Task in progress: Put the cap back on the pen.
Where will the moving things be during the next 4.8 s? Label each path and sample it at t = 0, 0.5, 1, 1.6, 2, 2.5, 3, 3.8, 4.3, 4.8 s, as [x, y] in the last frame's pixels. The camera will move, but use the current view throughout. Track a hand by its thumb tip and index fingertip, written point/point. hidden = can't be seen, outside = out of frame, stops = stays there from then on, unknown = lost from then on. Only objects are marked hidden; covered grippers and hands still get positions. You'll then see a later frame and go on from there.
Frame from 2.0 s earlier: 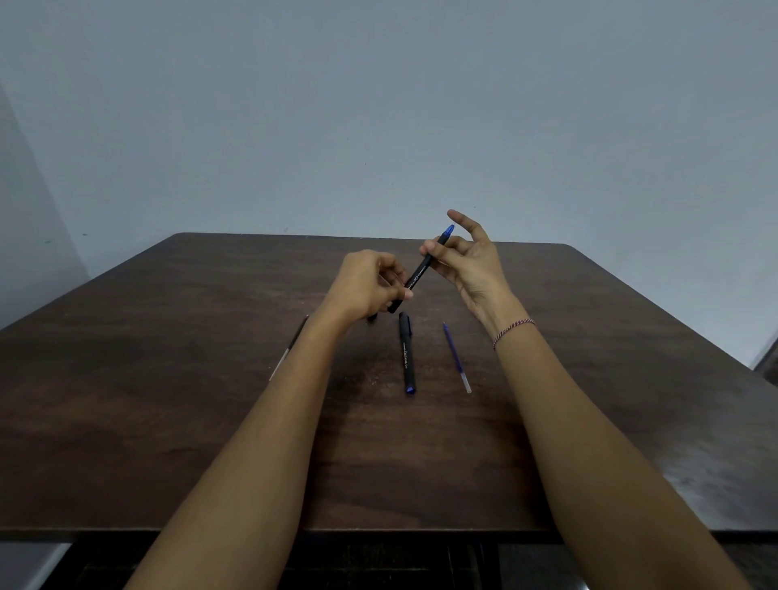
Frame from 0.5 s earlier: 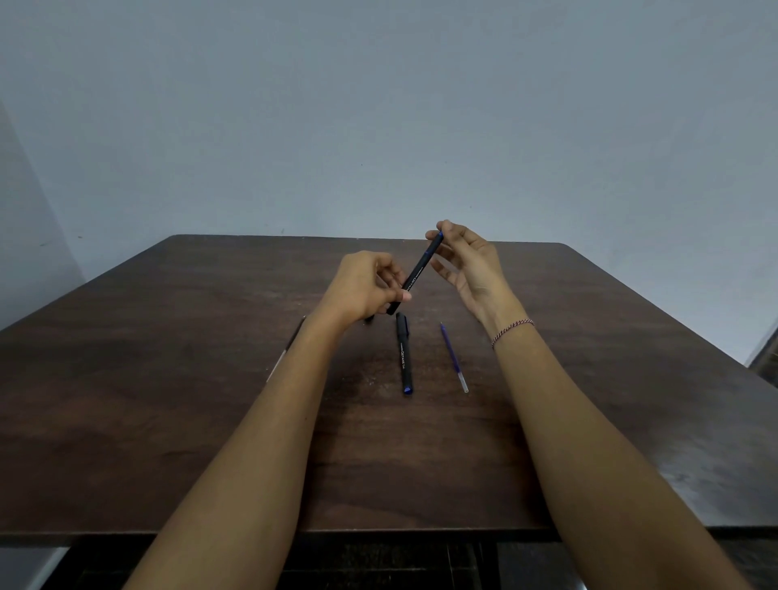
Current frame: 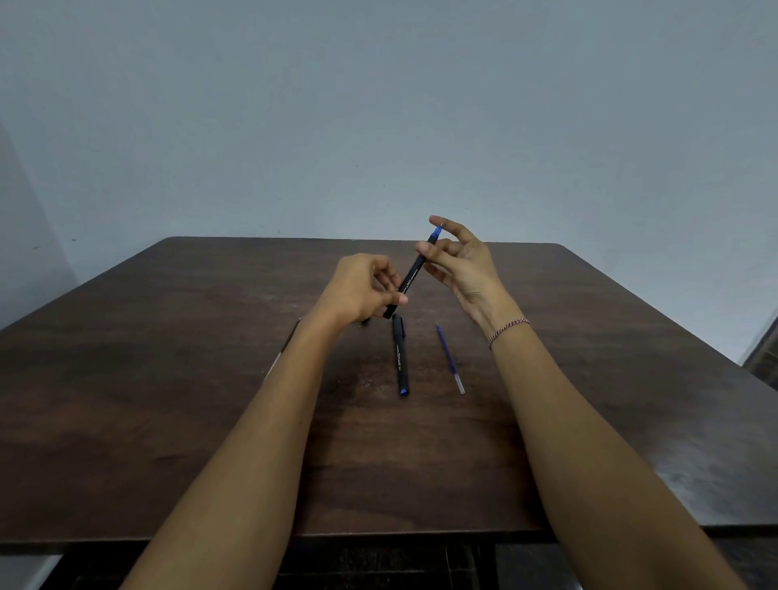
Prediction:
black pen with blue tip: [413, 271] [366, 251] [359, 251] [384, 264] [396, 274] [400, 270] [400, 255] [402, 256] [398, 267] [438, 275]
black pen cap: [365, 322] [365, 322] [357, 310] [418, 252] [447, 240] [441, 232] [419, 229] [420, 228] [416, 237] [448, 243]
left hand: [405, 300]/[399, 287] [367, 276]/[356, 270] [361, 277]/[349, 271] [375, 291]/[366, 281] [382, 300]/[376, 290] [384, 300]/[376, 290] [386, 288]/[379, 278] [390, 285]/[387, 277] [386, 293]/[380, 288] [442, 306]/[430, 285]
right hand: [415, 247]/[426, 222] [386, 266]/[396, 271] [341, 315]/[361, 305] [421, 260]/[439, 240] [446, 233]/[457, 226] [441, 228]/[456, 222] [387, 264]/[429, 219] [389, 262]/[429, 217] [403, 251]/[425, 223] [444, 248]/[453, 235]

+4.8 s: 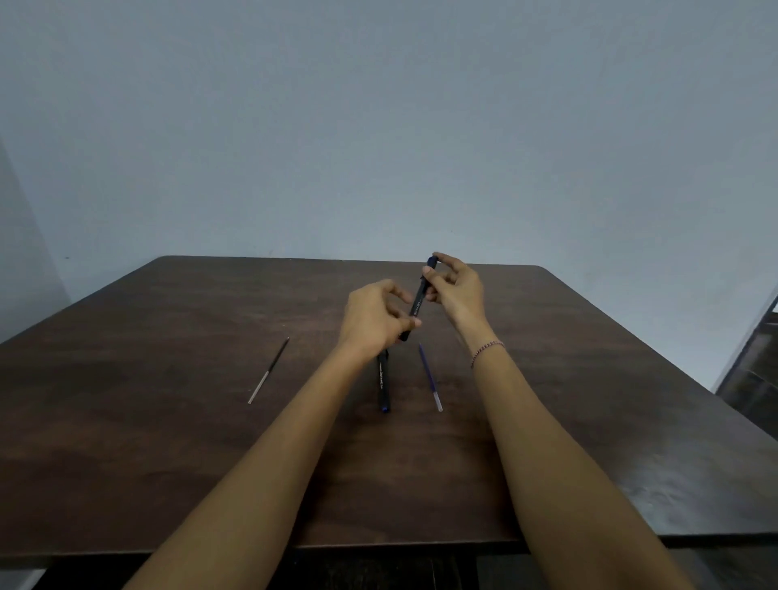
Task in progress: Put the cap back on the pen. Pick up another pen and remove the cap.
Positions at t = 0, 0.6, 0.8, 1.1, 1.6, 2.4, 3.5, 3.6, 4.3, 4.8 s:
black pen with blue tip: [419, 298] [511, 345] [514, 367] [506, 369] stops
black pen cap: [429, 269] [495, 323] [493, 328] [492, 346] stops
black pen barrel: [383, 377] [383, 377] [383, 377] [383, 377] [383, 377] [383, 377] [417, 318] [415, 318] [400, 317] [383, 314]
black pen cap: [383, 347] [383, 347] [383, 347] [383, 347] [383, 347] [383, 347] [419, 270] [414, 269] [377, 263] [363, 256]
left hand: [424, 328]/[413, 308] [539, 394]/[515, 358] [541, 397]/[501, 345] [538, 400]/[488, 340] [540, 391]/[487, 338] [406, 424]/[394, 313] [417, 265]/[418, 271] [409, 269]/[417, 282] [375, 268]/[385, 272] [369, 262]/[375, 265]
right hand: [427, 272]/[436, 260] [501, 300]/[487, 315] [508, 300]/[487, 325] [500, 305]/[485, 331] [501, 313]/[490, 334] [401, 315]/[388, 310] [414, 277]/[435, 250] [410, 278]/[429, 249] [388, 291]/[380, 306] [377, 284]/[365, 300]

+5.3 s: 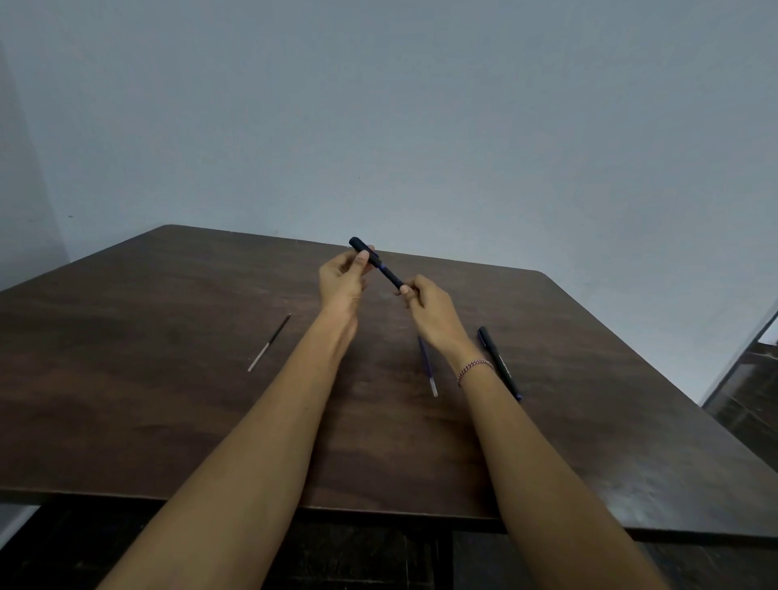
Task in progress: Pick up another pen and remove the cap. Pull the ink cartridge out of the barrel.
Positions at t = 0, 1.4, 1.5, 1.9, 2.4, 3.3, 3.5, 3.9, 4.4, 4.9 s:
black pen barrel: [407, 293] [415, 308] [413, 309] [407, 315] [401, 312] [406, 311] stops
black pen cap: [365, 252] [368, 320] stops
blue pen tip section: hidden [406, 252] [404, 252] [400, 254] stops
left hand: [366, 257]/[371, 255] [385, 261]/[394, 256] [391, 261]/[402, 254] [404, 262]/[403, 250] [402, 257]/[389, 245] [392, 251]/[396, 238] [392, 255]/[395, 241] [387, 251]/[395, 242] [380, 251]/[396, 242] [390, 257]/[392, 241]
right hand: [404, 285]/[399, 294] [408, 281]/[400, 285] [405, 282]/[398, 287] [399, 289]/[393, 289] [397, 294]/[388, 288] stops

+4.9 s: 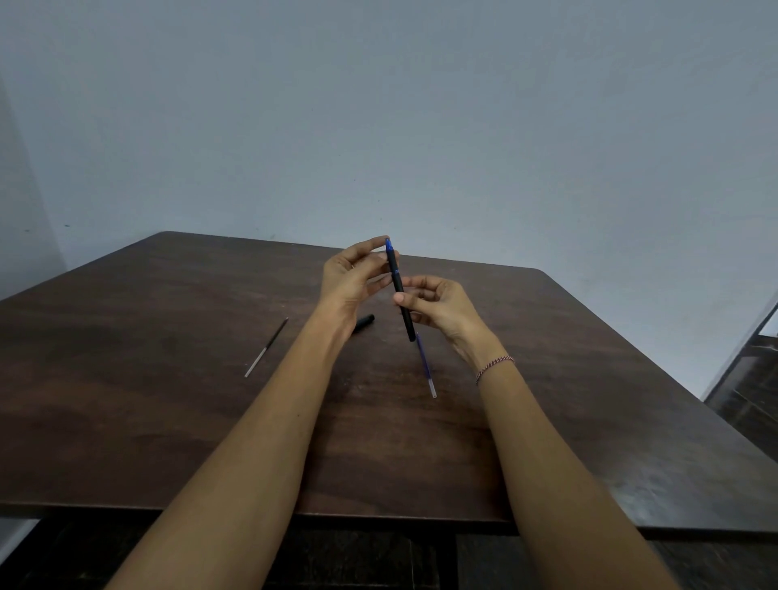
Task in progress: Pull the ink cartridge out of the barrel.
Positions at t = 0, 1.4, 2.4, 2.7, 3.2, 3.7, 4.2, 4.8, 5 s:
blue pen tip section: [390, 253] [390, 248] [385, 249] [388, 246] [384, 247] [372, 247] [351, 238] [329, 240] [339, 259]
left hand: [386, 258]/[387, 243] [388, 257]/[397, 253] [396, 261]/[391, 244] [384, 266]/[403, 257] [392, 254]/[384, 250] [386, 256]/[374, 250] [365, 239]/[352, 239] [340, 238]/[324, 237] [348, 257]/[329, 254]

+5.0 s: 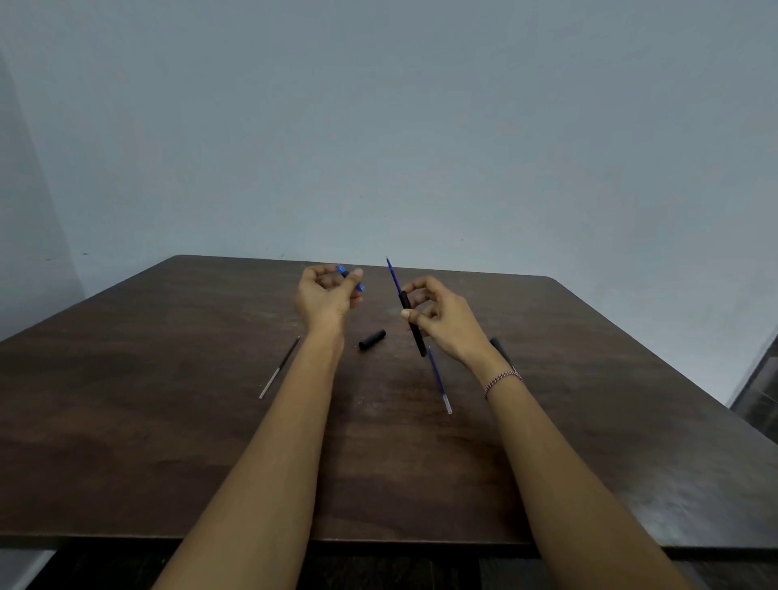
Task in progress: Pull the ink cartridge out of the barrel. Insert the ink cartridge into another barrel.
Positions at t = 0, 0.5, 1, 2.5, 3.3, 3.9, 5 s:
blue pen tip section: [349, 277] [344, 312] [340, 344] stops
blue ink cartridge: [395, 277] [392, 275] [392, 272] [372, 274] [351, 270] [346, 281] [282, 337]
left hand: [357, 275]/[338, 272] [351, 328]/[331, 327] [358, 299]/[342, 305] [368, 264]/[364, 268] [336, 256]/[333, 258] [338, 261]/[338, 259] [278, 339]/[266, 346]

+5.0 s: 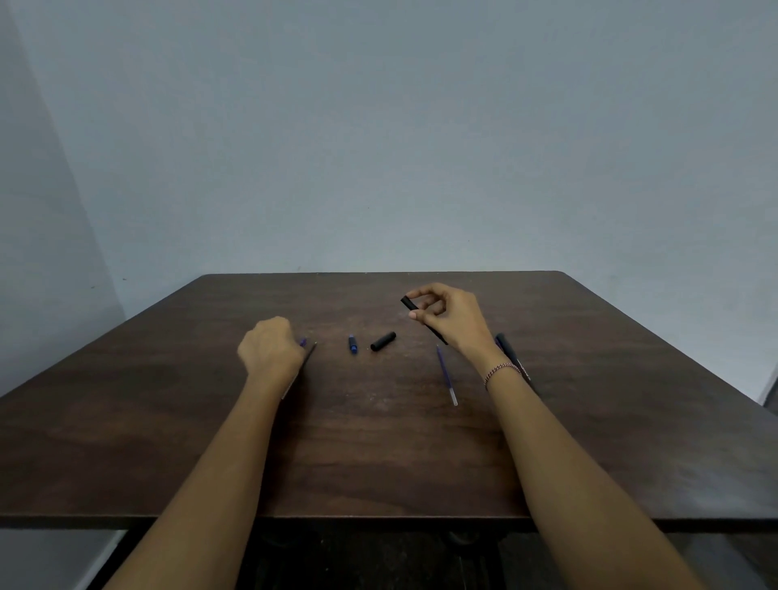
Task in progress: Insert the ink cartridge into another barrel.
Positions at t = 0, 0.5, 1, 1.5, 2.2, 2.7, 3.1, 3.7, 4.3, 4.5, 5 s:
black pen barrel: [424, 320] [435, 297] [423, 294] [406, 306] [409, 310] [411, 313] [414, 316] [415, 321] stops
blue ink cartridge: [300, 343] [294, 354] [287, 365] stops
blue ink cartridge: [446, 375] [446, 375] [446, 375] [446, 375] [459, 374] [448, 344] [443, 311] [455, 269] [457, 264] [452, 266] [433, 283]
left hand: [297, 345]/[287, 352] [328, 288]/[326, 283] [420, 316]/[411, 302] [410, 319]/[400, 311] [413, 321]/[402, 312] [416, 325]/[405, 316] [415, 328]/[408, 318] [417, 333]/[412, 326] [416, 334]/[412, 328] [417, 335]/[412, 329] [417, 333]/[413, 321]
right hand: [410, 313]/[410, 296] [424, 286]/[437, 262] [416, 292]/[444, 251] [419, 295]/[434, 294] [434, 353]/[452, 350] [439, 320]/[441, 327] [430, 293]/[441, 277] [462, 251]/[489, 224] [467, 246]/[494, 221] [462, 249]/[487, 222] [443, 260]/[453, 237]

